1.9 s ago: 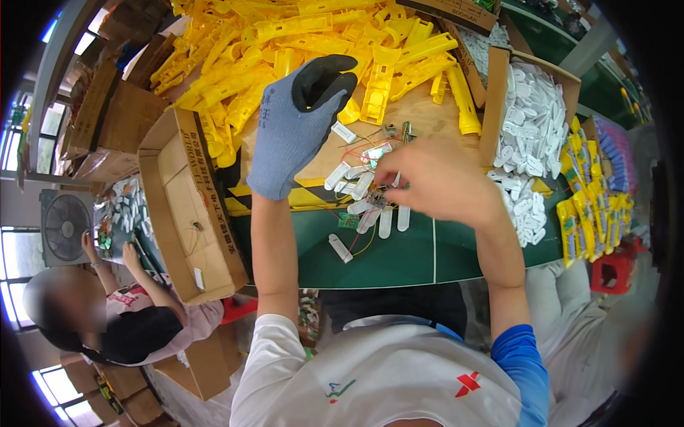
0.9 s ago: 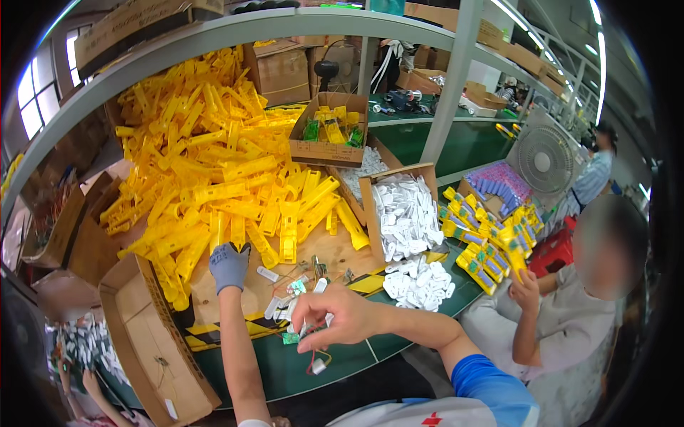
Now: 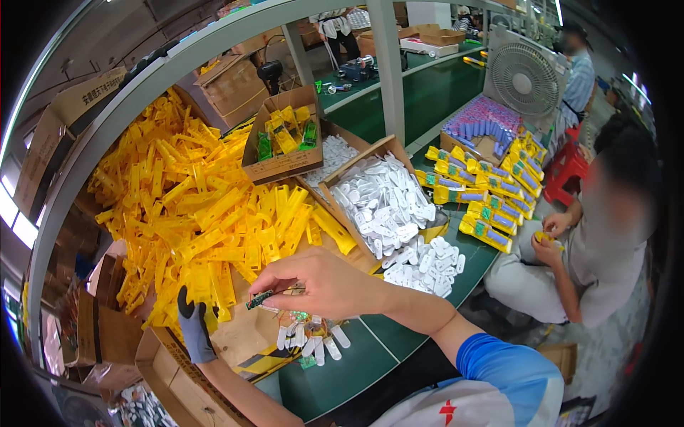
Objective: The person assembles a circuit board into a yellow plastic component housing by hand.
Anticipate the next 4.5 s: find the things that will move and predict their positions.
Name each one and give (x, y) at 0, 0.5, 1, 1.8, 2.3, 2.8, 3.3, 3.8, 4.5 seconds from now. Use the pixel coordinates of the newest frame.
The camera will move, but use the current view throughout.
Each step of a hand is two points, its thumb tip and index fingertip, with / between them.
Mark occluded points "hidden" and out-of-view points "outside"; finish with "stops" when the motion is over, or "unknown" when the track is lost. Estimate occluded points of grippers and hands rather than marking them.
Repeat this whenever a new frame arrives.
green circuit board with wires: (260, 298) (262, 272) (284, 316) (239, 311) (272, 354) (255, 283) (248, 278) (248, 270) (245, 277)
yellow plastic housing: (197, 288) (218, 289) (250, 321) (230, 297) (218, 293) (256, 291) stops
left hand: (201, 306)/(188, 288) (231, 286)/(221, 263) (250, 322)/(241, 296) (212, 297)/(205, 274) (203, 298)/(194, 280) (235, 287)/(235, 265) (230, 283)/(235, 264) (238, 282)/(239, 260) (234, 299)/(221, 282)
right hand: (270, 308)/(254, 289) (273, 276)/(269, 260) (280, 329)/(274, 325) (254, 316)/(251, 305) (289, 347)/(274, 335) (268, 285)/(260, 268) (258, 282)/(255, 265) (256, 272)/(256, 259) (257, 280)/(263, 276)

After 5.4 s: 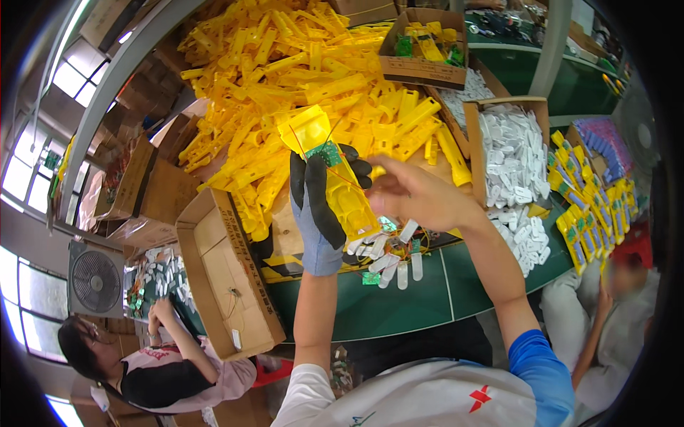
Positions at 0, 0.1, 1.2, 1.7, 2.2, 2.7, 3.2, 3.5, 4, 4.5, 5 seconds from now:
green circuit board with wires: (324, 155) (305, 159) (309, 158) (328, 158) (360, 171) (356, 170) (334, 169) (329, 165) (349, 172) (344, 172) (309, 172)
yellow plastic housing: (331, 176) (314, 179) (322, 175) (334, 179) (361, 189) (358, 189) (342, 190) (338, 188) (356, 189) (357, 191) (320, 191)
white oval plastic cover: hidden hidden hidden hidden hidden hidden hidden hidden (480, 229) (471, 233) (380, 194)
left hand: (318, 161)/(326, 142) (295, 163)/(308, 146) (315, 154)/(319, 146) (318, 152)/(336, 150) (358, 164)/(360, 153) (357, 161)/(358, 157) (335, 169)/(344, 159) (337, 164)/(336, 156) (341, 182)/(325, 155) (348, 170)/(352, 159) (306, 178)/(308, 158)
right hand: (373, 209)/(364, 169) (373, 223)/(362, 189) (396, 161)/(409, 156) (383, 151)/(385, 151) (378, 174)/(386, 179) (371, 170)/(380, 179) (413, 162)/(422, 181) (510, 214)/(504, 229) (481, 243)/(487, 238) (467, 239)/(475, 235) (384, 197)/(379, 179)

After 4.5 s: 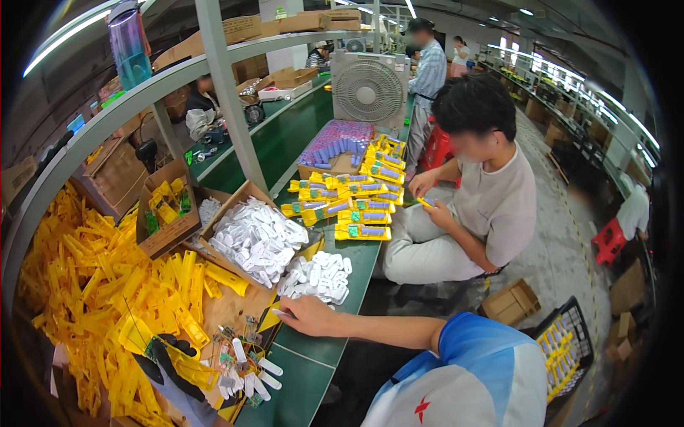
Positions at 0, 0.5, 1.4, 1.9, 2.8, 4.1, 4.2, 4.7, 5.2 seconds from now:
green circuit board with wires: (153, 347) (141, 361) (160, 344) (153, 348) (155, 346) (151, 345) (152, 345) (142, 356) (124, 391)
yellow plastic housing: (169, 353) (155, 368) (168, 351) (163, 357) (165, 354) (150, 354) (151, 354) (146, 360) (142, 393)
white oval plastic cover: (280, 313) (183, 345) (174, 329) (174, 335) (169, 332) (155, 340) (155, 341) (145, 347) (124, 384)
left hand: (152, 344)/(153, 336) (141, 365)/(135, 352) (159, 342)/(147, 332) (143, 343)/(117, 338) (155, 350)/(131, 332) (158, 353)/(146, 347) (158, 354)/(145, 347) (141, 357)/(107, 354) (106, 391)/(113, 379)
right hand: (281, 319)/(284, 311) (185, 345)/(176, 337) (171, 339)/(169, 334) (175, 351)/(171, 343) (173, 350)/(169, 342) (166, 351)/(148, 337) (166, 353)/(149, 339) (170, 376)/(137, 333) (196, 404)/(160, 364)

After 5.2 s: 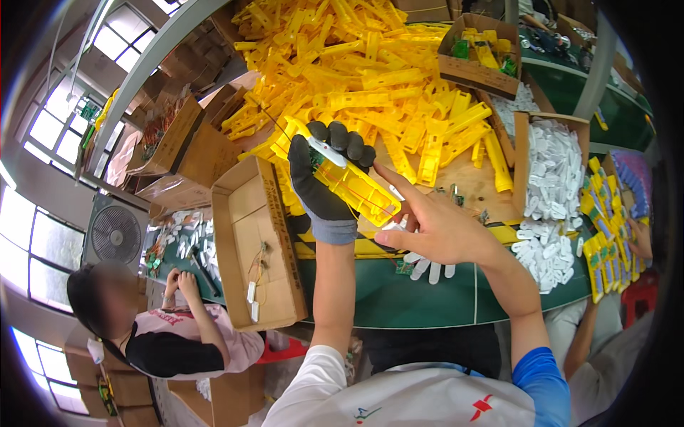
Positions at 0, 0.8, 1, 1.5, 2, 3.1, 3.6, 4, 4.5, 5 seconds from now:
green circuit board with wires: (318, 158) (297, 157) (303, 156) (363, 147) (398, 151) (425, 164) (502, 196) (594, 257) stops
yellow plastic housing: (339, 177) (318, 174) (323, 176) (378, 175) (401, 182) (438, 192) (507, 218) (599, 250) (596, 264) (595, 268)
white oval plastic cover: (327, 152) (324, 151) (331, 152) (383, 148) (409, 157) (444, 168) (519, 198) hidden hidden hidden
left hand: (292, 142)/(318, 138) (303, 158)/(314, 126) (310, 158)/(323, 126) (342, 138)/(367, 123) (380, 134)/(401, 134) (415, 156)/(438, 155) (464, 172)/(464, 155) (428, 142)/(443, 136) (450, 197)/(438, 174) (451, 208)/(446, 192)
right hand: (383, 239)/(386, 167) (386, 224)/(389, 168) (391, 236)/(389, 180) (449, 247)/(442, 237) (437, 259)/(432, 242) (470, 239)/(456, 195) (524, 273)/(522, 239) (611, 266)/(609, 261) (607, 277)/(614, 276) (547, 335)/(574, 333)

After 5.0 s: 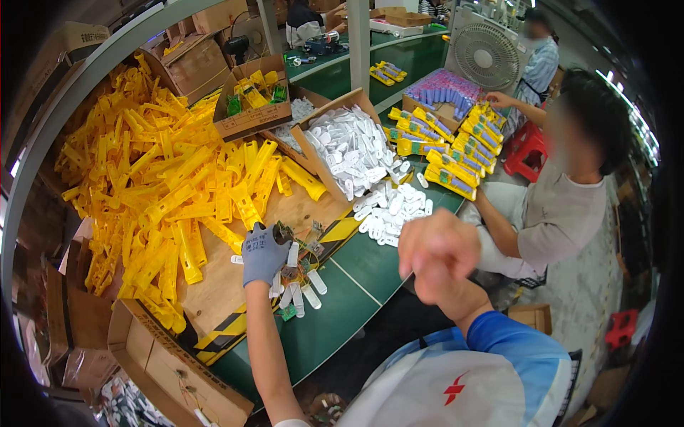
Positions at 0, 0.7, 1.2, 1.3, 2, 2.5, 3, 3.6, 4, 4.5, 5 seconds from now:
green circuit board with wires: (282, 230) (265, 223) (220, 199) (223, 194) (187, 202) (204, 211) (214, 203) (218, 196) (232, 173) (224, 216) (188, 242)
tangle of wired circuit boards with white tabs: (297, 271) (287, 262) (271, 237) (274, 235) (248, 257) (260, 270) (270, 267) (275, 261) (273, 261) (272, 267) (281, 271)
left hand: (288, 243)/(276, 234) (259, 237)/(251, 235) (223, 233)/(213, 216) (222, 227)/(215, 215) (192, 235)/(187, 222) (205, 239)/(206, 236) (224, 243)/(214, 232) (249, 240)/(232, 220) (242, 241)/(226, 218) (220, 254)/(203, 231) (191, 255)/(171, 233)
right hand: (409, 262)/(426, 239) (451, 378)/(444, 380) (350, 261)/(337, 258) (333, 248)/(324, 242) (215, 209)/(210, 180) (220, 228)/(214, 204) (213, 209)/(217, 207) (219, 187)/(218, 193) (237, 160)/(227, 168) (221, 201)/(222, 211) (210, 241)/(213, 245)

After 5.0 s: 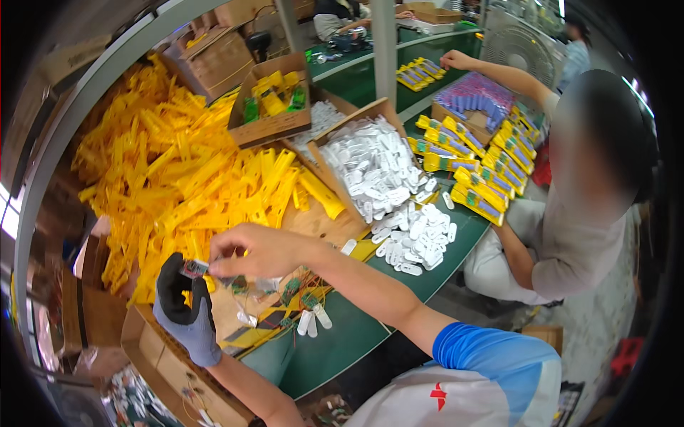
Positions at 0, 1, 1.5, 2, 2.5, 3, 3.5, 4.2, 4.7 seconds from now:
green circuit board with wires: (195, 268) (156, 270) (153, 270) (144, 272) (197, 254) (160, 263) (152, 269) (140, 275) (135, 296)
left hand: (198, 280)/(176, 258) (164, 283)/(138, 266) (164, 281)/(133, 270) (160, 281)/(129, 268) (209, 266)/(191, 244) (169, 279)/(145, 261) (164, 275)/(142, 283) (135, 287)/(146, 260) (158, 301)/(140, 289)
right hand: (216, 271)/(220, 271) (259, 205)/(269, 203) (228, 262)/(224, 241) (244, 281)/(242, 258) (229, 255)/(222, 239) (242, 253)/(235, 222) (224, 282)/(222, 279) (238, 315)/(206, 288) (241, 349)/(204, 316)

